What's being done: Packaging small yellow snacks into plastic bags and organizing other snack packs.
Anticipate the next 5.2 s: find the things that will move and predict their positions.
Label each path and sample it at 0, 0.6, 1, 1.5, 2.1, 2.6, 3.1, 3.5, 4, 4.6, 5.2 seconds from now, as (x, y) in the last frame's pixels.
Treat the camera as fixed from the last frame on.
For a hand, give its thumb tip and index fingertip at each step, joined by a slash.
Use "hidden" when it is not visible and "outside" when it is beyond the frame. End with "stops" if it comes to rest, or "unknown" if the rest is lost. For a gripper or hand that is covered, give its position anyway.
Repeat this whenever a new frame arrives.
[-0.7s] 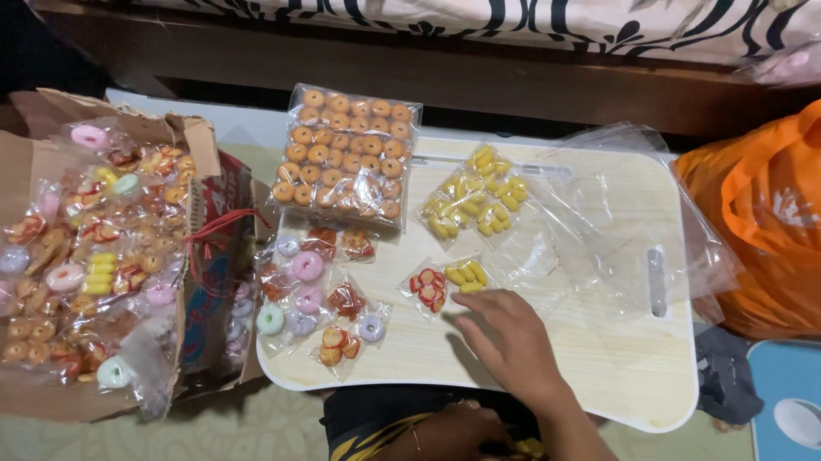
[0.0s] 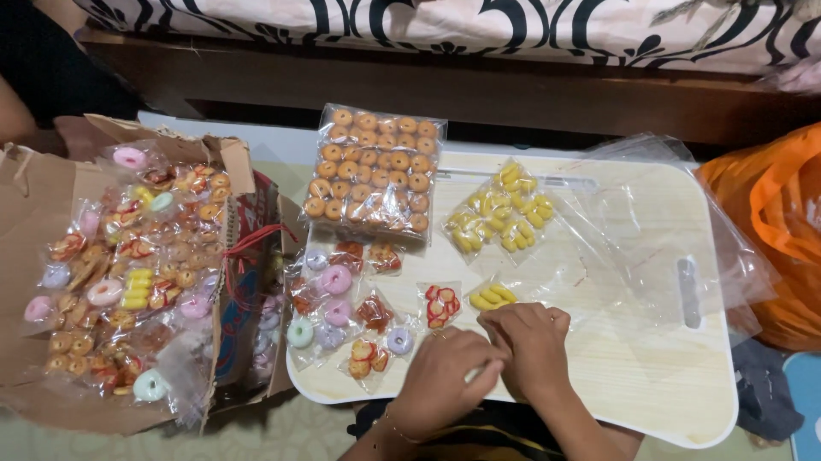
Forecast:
small yellow snack packet: (491, 297) (487, 294) (490, 316) (480, 305) (688, 343) (594, 342) (504, 294) (492, 277) stops
clear bag of yellow snacks: (513, 227) (513, 227) (513, 227) (513, 227) (513, 227) (527, 233) (523, 235) (523, 231) (526, 227) (536, 230) (534, 231)
left hand: (497, 365)/(502, 361) (486, 334)/(484, 305) (492, 335)/(496, 306) (473, 319)/(466, 283) (540, 345)/(545, 332) (554, 330)/(550, 329) (566, 346)/(559, 341) (569, 348)/(570, 343) (505, 252)/(512, 222) (506, 259)/(519, 223) (504, 259)/(516, 223)
right hand: (487, 327)/(483, 322) (502, 329)/(497, 309) (504, 335)/(496, 321) (526, 324)/(525, 293) (704, 354)/(709, 329) (611, 361)/(609, 353) (536, 338)/(505, 310) (514, 305)/(498, 285) (512, 295)/(502, 267) (519, 275)/(528, 249) (524, 271)/(519, 259)

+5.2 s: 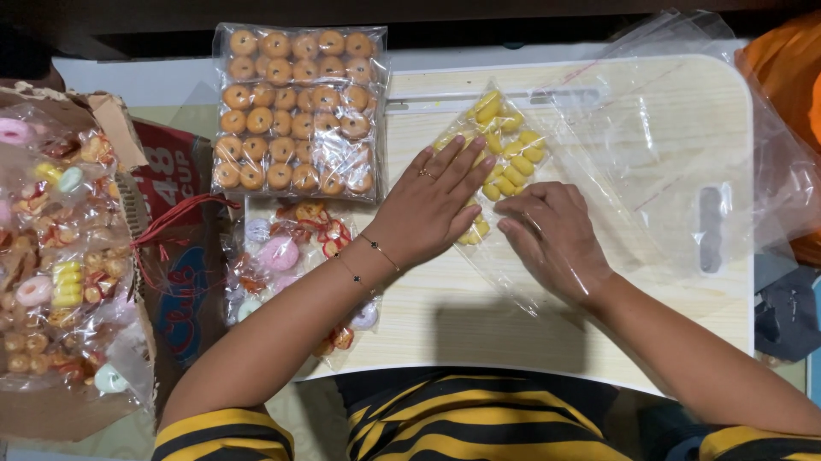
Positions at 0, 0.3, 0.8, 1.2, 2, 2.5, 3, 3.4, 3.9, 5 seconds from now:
right hand: (502, 224)/(498, 206) (500, 234)/(494, 216) (497, 248)/(485, 226) (501, 238)/(500, 194) (499, 241)/(499, 194) (501, 241)/(499, 194) (499, 240)/(503, 186) stops

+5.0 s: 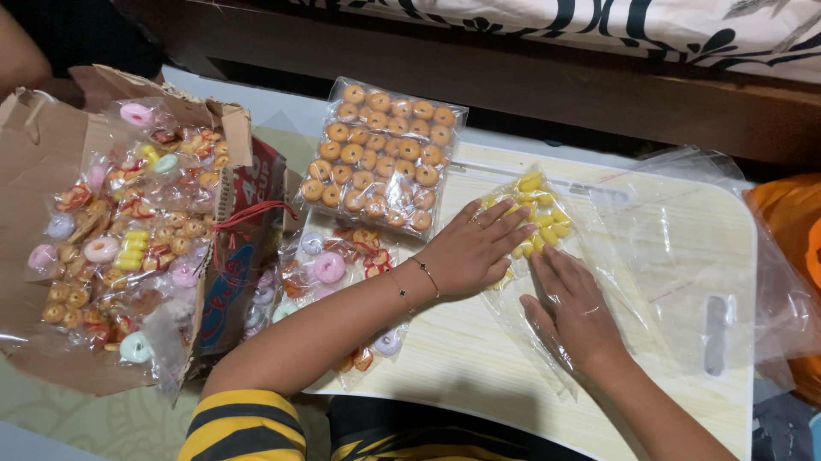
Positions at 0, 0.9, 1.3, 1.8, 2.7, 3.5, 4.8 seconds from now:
left hand: (508, 263)/(530, 230) (508, 264)/(532, 229) (508, 264)/(532, 230) (509, 263)/(533, 230) (507, 254)/(530, 220) (517, 264)/(533, 227) (512, 255)/(545, 219)
right hand: (524, 298)/(535, 253) (523, 298)/(534, 253) (526, 299)/(538, 254) (526, 299)/(532, 265) (530, 296)/(533, 263) (527, 287)/(549, 241) (666, 417)/(640, 376)

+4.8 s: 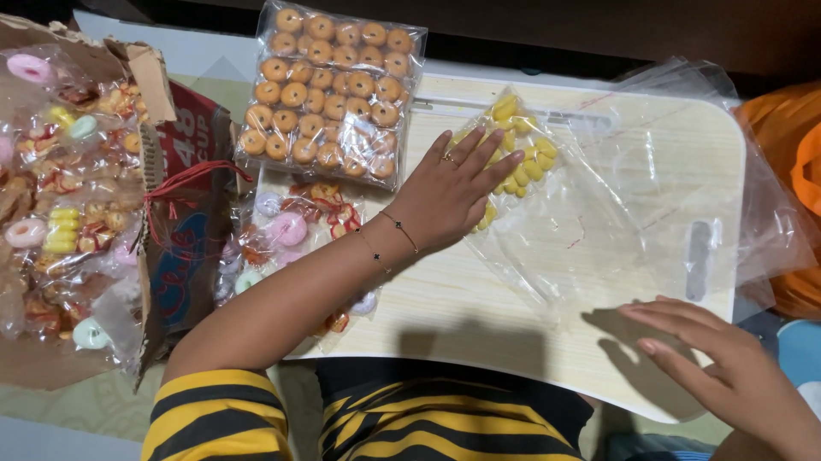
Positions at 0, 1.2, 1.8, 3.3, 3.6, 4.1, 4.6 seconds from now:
small yellow snack packet: (63, 118) (63, 118) (63, 118) (22, 152) hidden hidden hidden
left hand: (486, 197)/(520, 155) (41, 223)/(50, 205) (44, 116)/(8, 132) (36, 154)/(6, 143) (30, 153)/(20, 152) unknown
right hand: (647, 350)/(621, 312) (433, 337)/(418, 335) (441, 335)/(423, 332) (430, 335)/(417, 335) stops

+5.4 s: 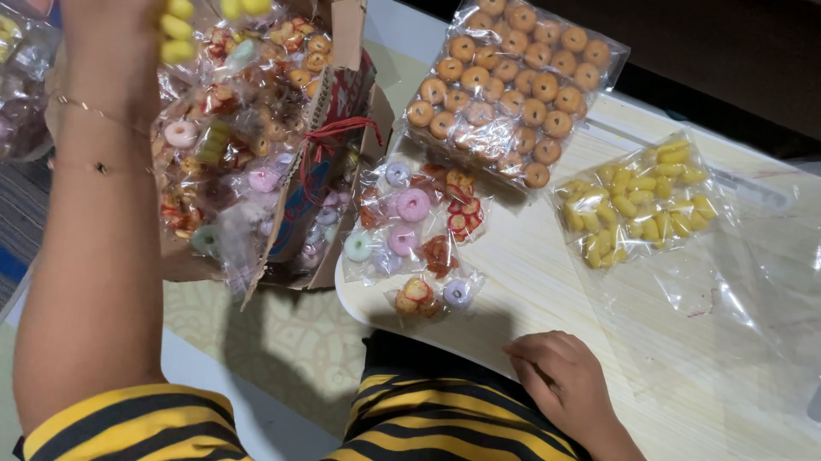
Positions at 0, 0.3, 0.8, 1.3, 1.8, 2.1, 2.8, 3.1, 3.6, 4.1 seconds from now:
small yellow snack packet: hidden (541, 240) (500, 241) (462, 242) (458, 237) (466, 246) (476, 251) (479, 253) (483, 260) (514, 338)
right hand: (520, 356)/(507, 349) (521, 370)/(502, 346) (534, 354)/(525, 345) (523, 307)/(535, 284) (550, 305)/(546, 284) (568, 323)/(557, 303) (574, 320)/(560, 298) (571, 320)/(557, 298) (563, 323)/(550, 300) (565, 347)/(556, 338)

